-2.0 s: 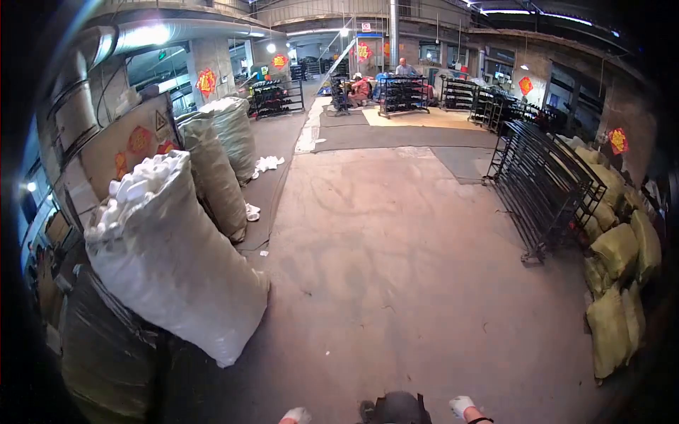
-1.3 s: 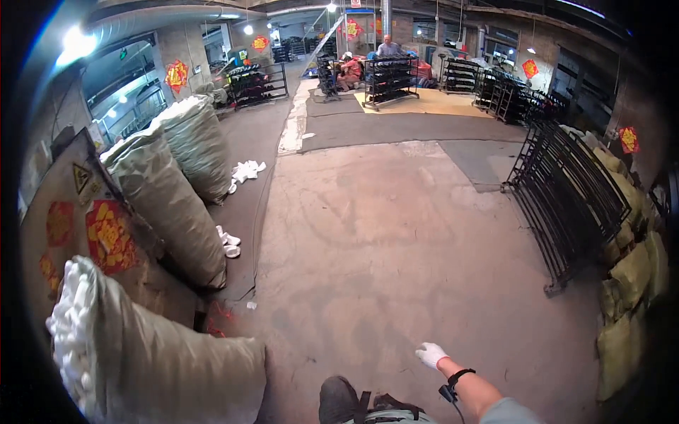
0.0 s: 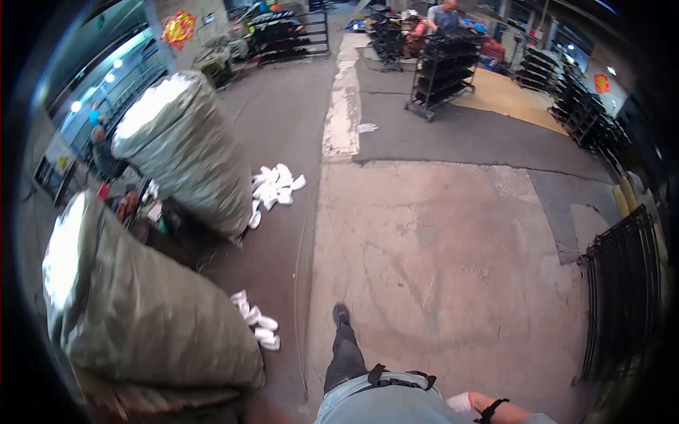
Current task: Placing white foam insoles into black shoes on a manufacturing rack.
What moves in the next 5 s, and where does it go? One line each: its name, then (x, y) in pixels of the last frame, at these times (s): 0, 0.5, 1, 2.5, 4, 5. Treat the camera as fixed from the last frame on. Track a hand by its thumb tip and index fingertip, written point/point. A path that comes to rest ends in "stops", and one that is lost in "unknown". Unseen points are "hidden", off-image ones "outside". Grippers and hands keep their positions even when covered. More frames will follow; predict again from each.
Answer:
black wheeled rack of shoes: (442, 72) (442, 72) (442, 72) (409, 120) (369, 186) (350, 151)
left hand: (295, 419)/(296, 417) (269, 229)/(269, 230) (283, 197)/(283, 201) (391, 79)/(404, 91) (335, 156)/(340, 170) (187, 89)/(188, 83)
right hand: (447, 419)/(438, 419) (420, 222)/(424, 222) (392, 95)/(398, 101) (378, 176)/(379, 174) (340, 418)/outside (234, 110)/(238, 104)

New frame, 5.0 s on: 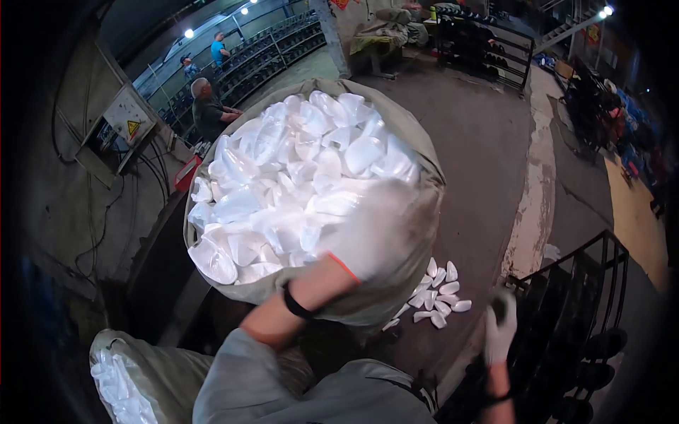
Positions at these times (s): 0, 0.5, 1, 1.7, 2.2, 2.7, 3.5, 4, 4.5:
white foam shoe insert: hidden (360, 249) (436, 234) (579, 319) (611, 341) stops
white foam shoe insert: hidden (323, 186) (396, 273) (570, 363) (595, 416) (588, 415) (579, 412) stops
white foam shoe insert: hidden hidden hidden hidden hidden hidden hidden (539, 396) outside
white foam shoe insert: hidden hidden hidden hidden hidden hidden hidden (515, 412) outside
left hand: (400, 233)/(405, 205) (314, 207)/(305, 186) (444, 264)/(433, 226) (570, 342)/(572, 341) (584, 402)/(603, 395) (547, 421)/(553, 416) (315, 243)/(305, 207) (504, 420)/(532, 407) outside
right hand: (476, 317)/(485, 299) (364, 256)/(363, 225) (445, 262)/(450, 229) (603, 337)/(604, 330) unknown

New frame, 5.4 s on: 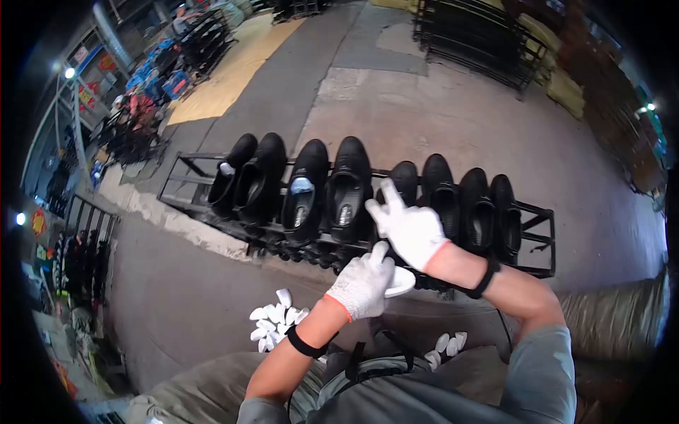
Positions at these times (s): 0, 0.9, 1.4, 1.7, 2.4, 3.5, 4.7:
white foam shoe insert: (399, 281) (372, 280) (477, 225) hidden hidden (452, 229) (452, 229)
white foam shoe insert: hidden hidden hidden hidden hidden (217, 247) (258, 245)
left hand: (379, 289)/(383, 269) (376, 291)/(380, 249) (476, 262)/(469, 250) (482, 269)/(480, 263) outside (261, 251)/(258, 244) (283, 244)/(289, 244)
right hand: (394, 224)/(383, 203) (394, 239)/(398, 196) (487, 232)/(477, 213) (482, 209)/(472, 193) outside (270, 225)/(278, 221) (300, 265)/(301, 249)

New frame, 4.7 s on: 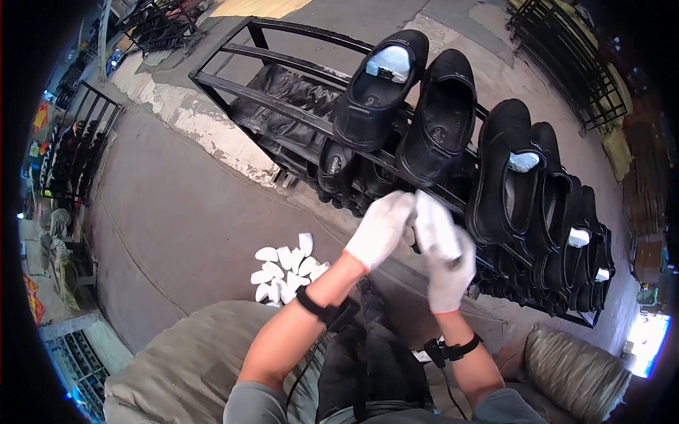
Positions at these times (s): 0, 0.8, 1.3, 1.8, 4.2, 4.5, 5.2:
white foam shoe insert: (433, 220) hidden hidden (396, 216) (396, 216) (396, 216) hidden
left hand: (412, 209)/(410, 208) (417, 229)/(411, 217) outside outside (515, 304)/(519, 291) (409, 423)/(408, 412) outside
right hand: (427, 248)/(442, 229) (406, 168)/(404, 155) outside outside (526, 248)/(528, 234) (486, 288)/(490, 274) outside

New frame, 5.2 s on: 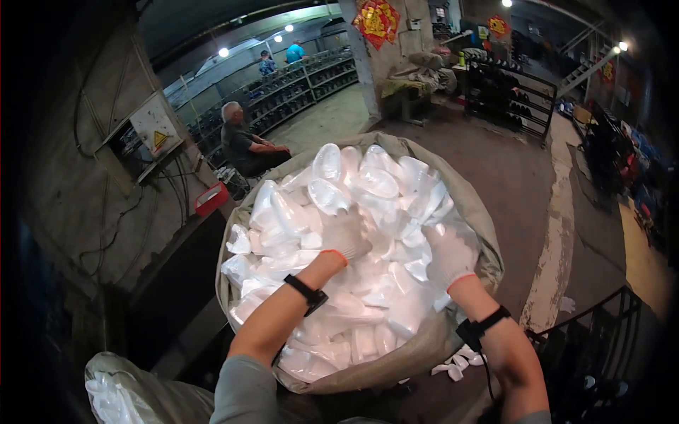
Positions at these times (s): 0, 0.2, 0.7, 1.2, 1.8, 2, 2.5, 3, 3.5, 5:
white foam shoe insert: (419, 252) (501, 274) outside hidden hidden hidden hidden hidden hidden hidden
white foam shoe insert: hidden (428, 250) outside outside outside outside hidden hidden hidden hidden
left hand: (363, 235)/(353, 200) (424, 283)/(429, 229) outside outside outside outside outside (488, 412)/(500, 404) (320, 290)/(317, 251) outside
right hand: (442, 256)/(433, 229) (504, 276)/(521, 257) outside unknown

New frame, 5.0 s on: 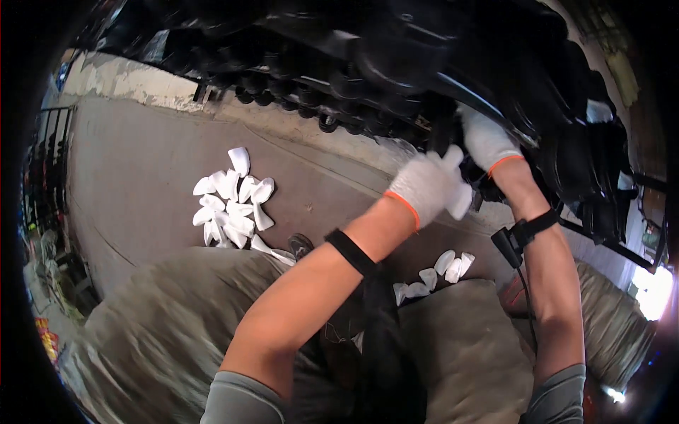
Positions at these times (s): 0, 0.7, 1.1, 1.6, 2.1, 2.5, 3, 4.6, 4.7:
white foam shoe insert: (459, 199) (394, 90) (324, 62) (351, 31) hidden hidden hidden hidden hidden
left hand: (436, 183)/(439, 178) (364, 101)/(349, 79) (342, 93)/(341, 93) (349, 97)/(351, 96) outside/(205, 418) outside outside (242, 83)/(246, 74) (243, 84)/(244, 75)
right hand: (465, 116)/(460, 104) (432, 93)/(429, 93) (347, 67)/(338, 50) (360, 48)/(347, 27) (294, 105)/(294, 84) unknown

